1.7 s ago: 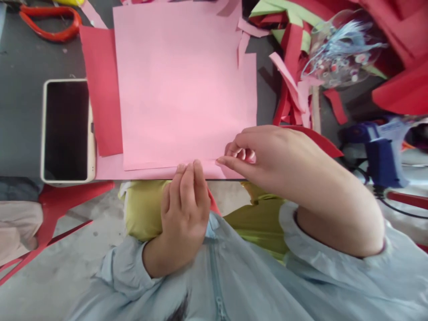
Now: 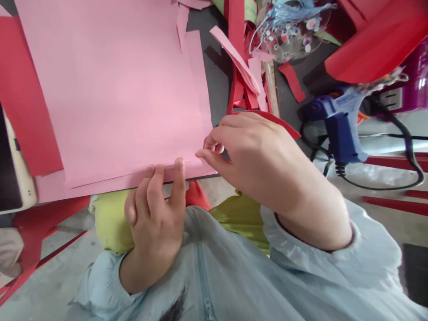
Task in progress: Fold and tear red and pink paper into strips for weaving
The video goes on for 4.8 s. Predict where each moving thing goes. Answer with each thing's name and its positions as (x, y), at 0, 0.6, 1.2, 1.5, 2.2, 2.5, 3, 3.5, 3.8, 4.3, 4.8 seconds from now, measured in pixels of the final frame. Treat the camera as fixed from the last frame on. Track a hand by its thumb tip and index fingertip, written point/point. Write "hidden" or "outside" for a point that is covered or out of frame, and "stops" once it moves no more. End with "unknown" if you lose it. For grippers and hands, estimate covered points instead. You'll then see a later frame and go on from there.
pink paper sheet with a folded edge: (115, 87) (115, 84) (117, 85) (120, 84) (118, 83) (111, 89) (105, 96) (100, 92) (101, 93) (104, 95) (100, 101)
left hand: (175, 187)/(180, 161) (171, 184)/(189, 160) (177, 183)/(199, 158) (183, 183)/(200, 158) (159, 195)/(156, 164) (156, 195)/(153, 169) (129, 207)/(118, 182) (106, 210)/(102, 184) (118, 204)/(113, 180) (114, 208)/(106, 182) (104, 212)/(101, 182)
right hand: (207, 146)/(210, 158) (207, 146)/(209, 160) (236, 175)/(209, 160) (239, 177)/(212, 160) (240, 182)/(212, 157) (194, 190)/(176, 166) (177, 196)/(161, 172) (168, 196)/(148, 173) (148, 199)/(127, 177) (139, 202)/(116, 178) (156, 197)/(138, 169)

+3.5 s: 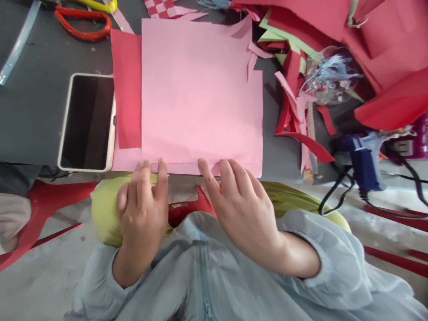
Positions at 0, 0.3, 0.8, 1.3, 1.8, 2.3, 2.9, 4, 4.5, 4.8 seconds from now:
pink paper sheet with a folded edge: (196, 89) (196, 90) (196, 92) (198, 95) (199, 96) (201, 96) (201, 92) (202, 96) stops
left hand: (158, 186)/(166, 161) (165, 184)/(177, 159) (165, 185)/(170, 160) (161, 185)/(163, 160) (156, 183)/(157, 158) (203, 198)/(209, 169) (240, 189)/(249, 171) (172, 197)/(177, 165) (145, 192)/(143, 168) (144, 192)/(147, 166)
right hand: (216, 185)/(205, 160) (203, 182)/(185, 161) (190, 184)/(171, 161) (208, 183)/(192, 157) (259, 183)/(242, 155) (255, 184)/(244, 155) (248, 188)/(246, 163) (257, 198)/(248, 160) (256, 198)/(247, 162) (253, 197)/(247, 160)

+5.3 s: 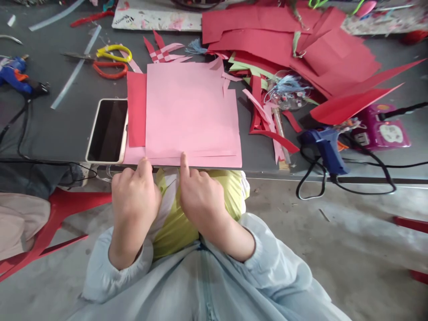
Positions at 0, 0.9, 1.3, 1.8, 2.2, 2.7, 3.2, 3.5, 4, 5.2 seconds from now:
pink paper sheet with a folded edge: (187, 110) (186, 109) (186, 109) (187, 110) (187, 109) (189, 109) (192, 110) (196, 107) (223, 56) (186, 71)
left hand: (144, 182)/(147, 166) (144, 182)/(147, 173) (143, 181)/(146, 173) (144, 180)/(146, 168) (156, 185)/(165, 177) (181, 175)/(182, 165) (196, 148)/(186, 158) (201, 140)/(191, 150) (242, 87)/(225, 106) (195, 94)/(187, 108)
right hand: (191, 181)/(184, 155) (200, 181)/(183, 155) (224, 183)/(207, 154) (245, 187)/(231, 155) (244, 187)/(230, 154) (243, 190)/(230, 155) (243, 188)/(228, 155) (243, 178)/(230, 154) (267, 78)/(234, 85) (204, 87)/(211, 93)

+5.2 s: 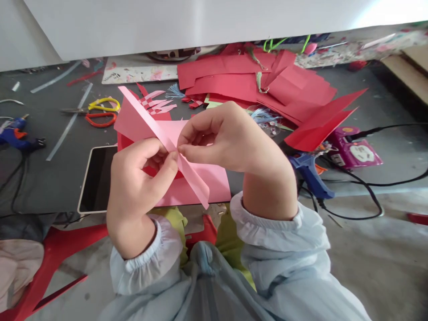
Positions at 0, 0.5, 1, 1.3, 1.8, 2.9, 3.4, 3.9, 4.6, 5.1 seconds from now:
pink paper sheet with a folded edge: (164, 143) (168, 139) (167, 135) (168, 135) (168, 133) (175, 138) (176, 143) (169, 145) (160, 137) (163, 139)
left hand: (175, 157)/(168, 171) (176, 156)/(172, 169) (176, 154)/(168, 168) (178, 156)/(169, 169) (176, 152)/(173, 162) (163, 150)/(160, 160) (157, 155)/(157, 164) (159, 163)/(157, 169) (163, 168)/(160, 173) (163, 168)/(162, 171)
right hand: (182, 151)/(187, 159) (181, 153)/(191, 154) (180, 150)/(184, 156) (180, 154)/(188, 158) (178, 151)/(181, 154) (209, 197)/(212, 204) (213, 219)/(208, 228) (188, 193)/(194, 196) (173, 171)/(169, 167) (177, 168)/(173, 167)

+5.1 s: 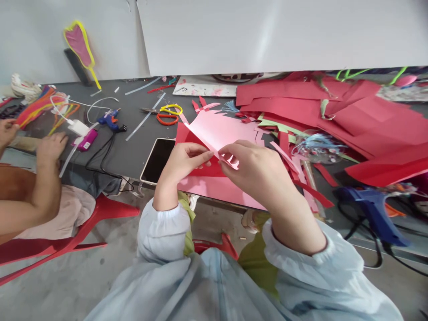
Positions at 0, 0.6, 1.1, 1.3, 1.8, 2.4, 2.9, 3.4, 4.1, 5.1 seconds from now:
pink paper sheet with a folded edge: (223, 134) (219, 135) (199, 157) (196, 165) (206, 183) (221, 185) (227, 186) (222, 175) (226, 157) (219, 153)
left hand: (219, 155)/(213, 159) (185, 135)/(179, 120) (172, 130)/(175, 131) (179, 135)/(179, 140) (205, 154)/(202, 155) (214, 158)/(210, 160) (218, 157)/(214, 160) (208, 141)/(205, 143) (198, 142)/(188, 155) (178, 137)/(174, 133)
right hand: (227, 160)/(222, 159) (228, 161)/(223, 158) (211, 171)/(214, 166) (207, 185)/(213, 184) (208, 183)/(215, 180) (211, 160)/(215, 158) (218, 157)/(221, 159) (218, 167)/(227, 163) (253, 154)/(259, 155) (259, 142)/(267, 138)

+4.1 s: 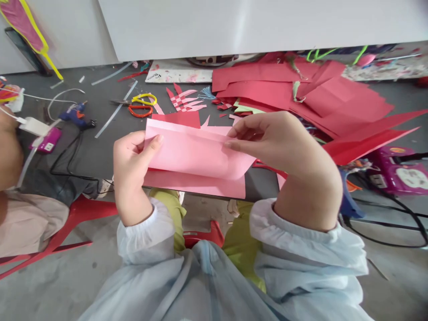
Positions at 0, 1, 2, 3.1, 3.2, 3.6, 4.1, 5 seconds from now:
pink paper sheet with a folded edge: (196, 152) (189, 147) (192, 148) (194, 166) (194, 166) (198, 168) (199, 170) (189, 167)
left hand: (165, 138)/(157, 153) (141, 133)/(136, 129) (144, 134)/(143, 130) (155, 151)/(175, 144) (157, 150)/(177, 146) (159, 149)/(178, 144) (158, 150)/(179, 144) (159, 151)/(175, 149)
right hand: (224, 146)/(229, 146) (228, 133)/(236, 127) (235, 131)/(233, 125) (196, 142)/(228, 157) (197, 140)/(235, 153) (201, 147)/(233, 155) (200, 151)/(213, 165) (190, 164)/(198, 172)

